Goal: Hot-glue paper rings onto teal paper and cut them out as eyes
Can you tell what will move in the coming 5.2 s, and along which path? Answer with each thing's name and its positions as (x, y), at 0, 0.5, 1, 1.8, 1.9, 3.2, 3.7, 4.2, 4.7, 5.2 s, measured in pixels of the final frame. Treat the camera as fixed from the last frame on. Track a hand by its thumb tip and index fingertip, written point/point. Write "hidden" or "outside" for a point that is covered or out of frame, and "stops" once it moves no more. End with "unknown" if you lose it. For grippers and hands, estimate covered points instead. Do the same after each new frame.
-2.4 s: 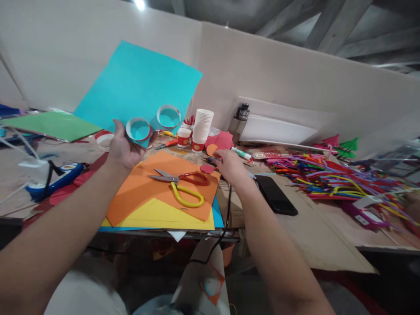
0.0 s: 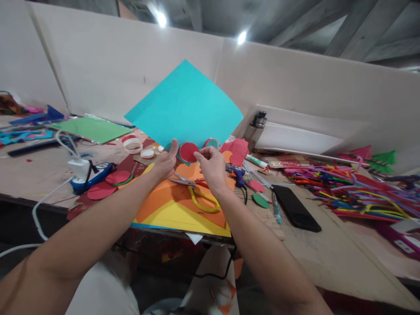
teal paper sheet with two glued rings: (184, 110) (186, 97) (190, 94) (188, 106) (188, 99) (183, 119) (179, 105) (181, 116) stops
red paper circle: (189, 152) (189, 153) (191, 156) (190, 156) (190, 156) (188, 150) (188, 151) (187, 153) (185, 148) (179, 145)
left hand: (183, 138)/(184, 147) (181, 137)/(188, 143) (184, 140)/(191, 142) (181, 137)/(188, 145) (182, 138)/(190, 143) (178, 137)/(187, 147) (178, 138)/(189, 146) (181, 139)/(189, 145) (173, 132)/(184, 140) (177, 141)/(176, 138)
right hand: (194, 151)/(198, 154) (195, 153)/(200, 155) (197, 150)/(204, 150) (199, 151)/(199, 152) (200, 150)/(199, 152) (188, 158)/(186, 149) (188, 160)/(187, 149) (184, 160)/(186, 147) (208, 152)/(206, 147) (205, 155)/(202, 155)

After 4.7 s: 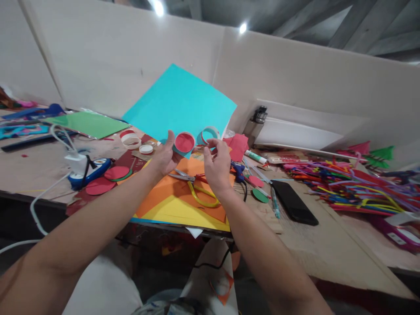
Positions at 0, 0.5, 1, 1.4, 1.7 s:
teal paper sheet with two glued rings: (180, 110) (177, 110) (178, 108) (176, 110) (161, 103)
red paper circle: (184, 143) (178, 140) (174, 138) stops
left hand: (172, 127)/(184, 135) (177, 136)/(176, 133) (173, 135)/(170, 131) (172, 129)/(173, 127) (169, 125)/(173, 126)
right hand: (208, 147)/(206, 142) (205, 150)/(202, 150) (198, 160)/(196, 164) (197, 162)/(195, 165) (197, 172)/(199, 172)

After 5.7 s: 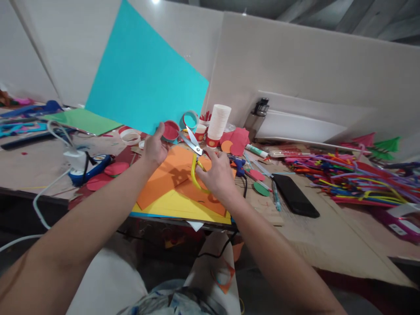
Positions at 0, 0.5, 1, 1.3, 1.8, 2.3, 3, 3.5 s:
teal paper sheet with two glued rings: (144, 81) (145, 85) (147, 89) (147, 91) (134, 93) (139, 92) (158, 96) (159, 90)
red paper circle: (171, 131) (170, 130) (170, 128) (170, 127) (166, 132) (175, 161) stops
scissors with yellow and red handles: (198, 156) (198, 157) (197, 157) (197, 156) (199, 158) (199, 173) (204, 168) (196, 158)
right hand: (198, 165)/(203, 150) (200, 167)/(204, 154) (198, 167)/(202, 153) (197, 166)/(202, 151) (200, 168)/(202, 152) (200, 180)/(203, 169) (207, 178)/(210, 159) (197, 167)/(193, 151)

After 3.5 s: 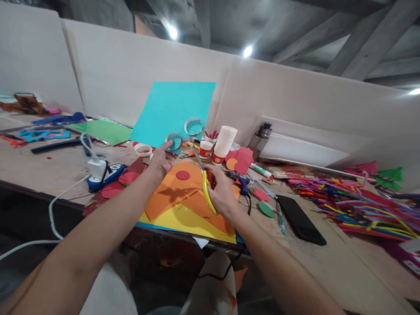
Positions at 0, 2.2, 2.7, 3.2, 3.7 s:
teal paper sheet with two glued rings: (176, 112) (216, 118) (226, 125) (180, 93) (179, 98)
scissors with yellow and red handles: (204, 174) (254, 166) (250, 167) (229, 168) (211, 168)
left hand: (174, 140)/(171, 139) (183, 144)/(183, 138) (201, 153)/(201, 151) (181, 134)/(178, 131) (185, 136)/(181, 132)
right hand: (205, 183)/(201, 167) (238, 154)/(236, 153) (229, 159)/(236, 153) unknown

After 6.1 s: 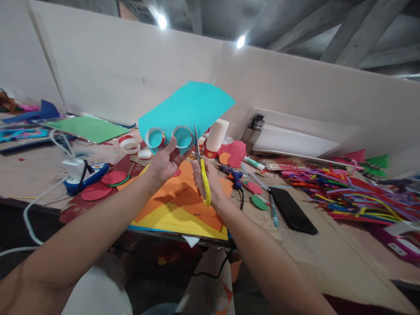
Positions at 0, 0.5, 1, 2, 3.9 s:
teal paper sheet with two glued rings: (186, 112) (186, 110) (189, 110) (195, 116) (191, 130)
scissors with yellow and red handles: hidden (201, 163) (201, 166) hidden (195, 173)
left hand: (175, 133)/(175, 129) (175, 133)/(174, 129) (174, 133)/(173, 127) (180, 139)/(180, 137) (166, 143)/(159, 145)

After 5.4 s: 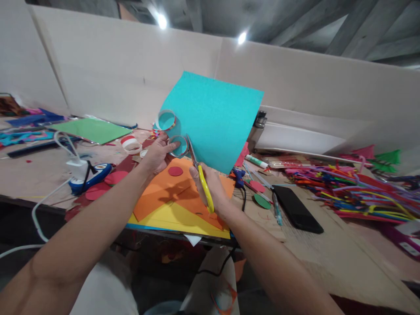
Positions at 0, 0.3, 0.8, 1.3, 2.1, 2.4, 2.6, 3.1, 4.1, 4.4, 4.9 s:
teal paper sheet with two glued rings: (210, 120) (211, 121) (216, 111) (217, 116) (229, 114) (223, 124) (228, 120) (233, 115) (233, 129) (231, 137) (231, 144)
left hand: (183, 143)/(179, 132) (181, 144)/(179, 131) (179, 145)/(179, 132) (183, 152)/(183, 139) (183, 143)/(179, 139) (181, 146)/(174, 143) (182, 149)/(178, 144) (180, 149)/(177, 146) (180, 141)/(177, 139) (179, 142)/(178, 139) (178, 145)/(178, 145)

